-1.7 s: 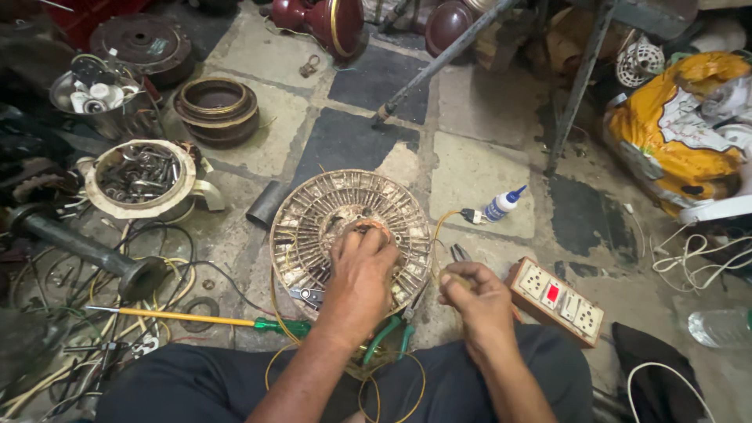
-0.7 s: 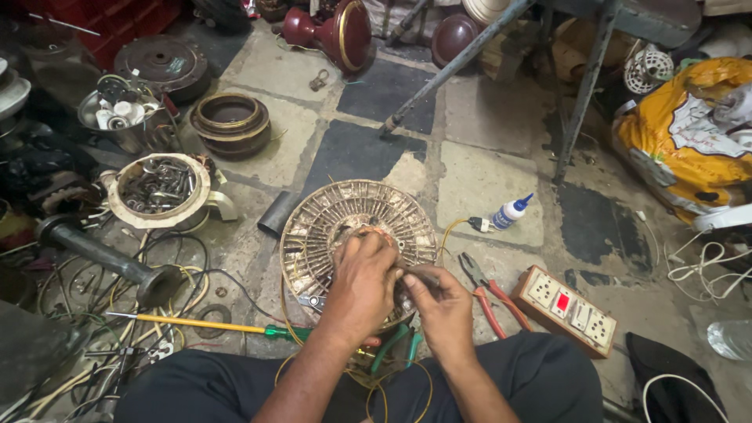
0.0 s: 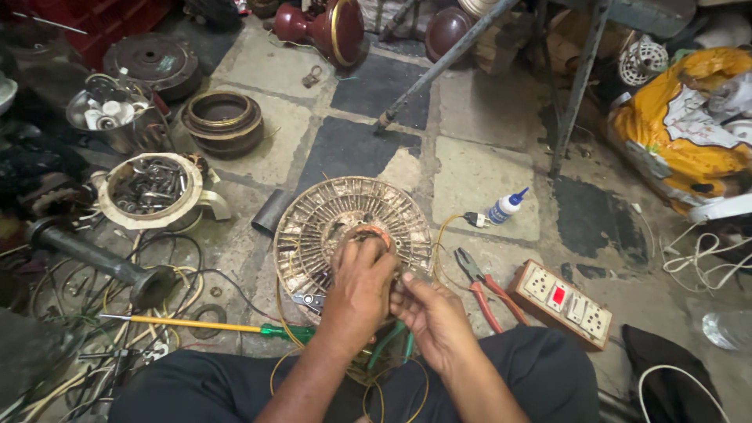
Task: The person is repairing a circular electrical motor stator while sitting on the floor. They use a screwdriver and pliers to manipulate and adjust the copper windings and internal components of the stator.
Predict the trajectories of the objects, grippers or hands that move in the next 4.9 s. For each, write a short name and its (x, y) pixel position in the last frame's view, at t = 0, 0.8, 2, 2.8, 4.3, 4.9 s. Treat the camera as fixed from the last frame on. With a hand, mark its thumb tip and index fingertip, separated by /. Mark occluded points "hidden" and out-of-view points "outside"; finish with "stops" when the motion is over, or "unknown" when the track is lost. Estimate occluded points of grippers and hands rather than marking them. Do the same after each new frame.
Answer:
small piece of sandpaper: (404, 283) (411, 275) (406, 237) (406, 255) (414, 265) (417, 269)
right hand: (412, 277)/(406, 279) (409, 282)/(412, 268) (410, 236)/(403, 232) (412, 256)/(407, 257) (427, 257)/(420, 264) (427, 262)/(421, 266)

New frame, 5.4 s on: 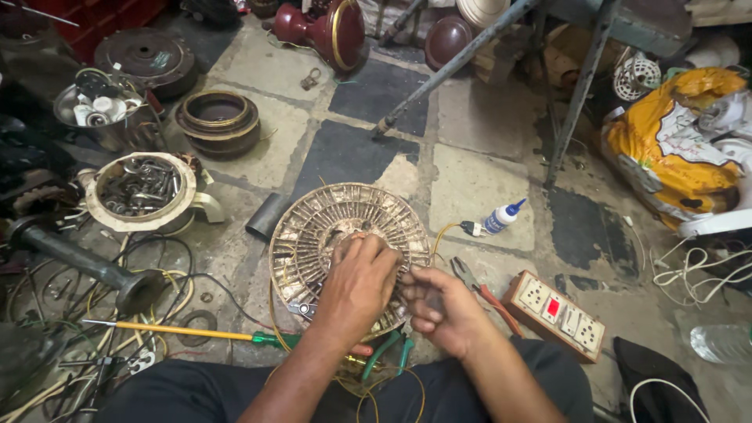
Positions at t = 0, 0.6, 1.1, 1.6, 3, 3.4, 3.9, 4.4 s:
small piece of sandpaper: (409, 276) (418, 272) (449, 271) (450, 274) hidden hidden hidden hidden
left hand: (395, 272)/(397, 261) (390, 266)/(394, 248) (400, 244)/(393, 236) (379, 213)/(368, 197) (381, 235)/(383, 229) stops
right hand: (418, 272)/(413, 275) (423, 270)/(413, 276) (462, 267)/(444, 269) (456, 276)/(449, 265) (427, 214)/(421, 205) (428, 219)/(424, 202) (419, 219)/(416, 200) (416, 220)/(412, 203)

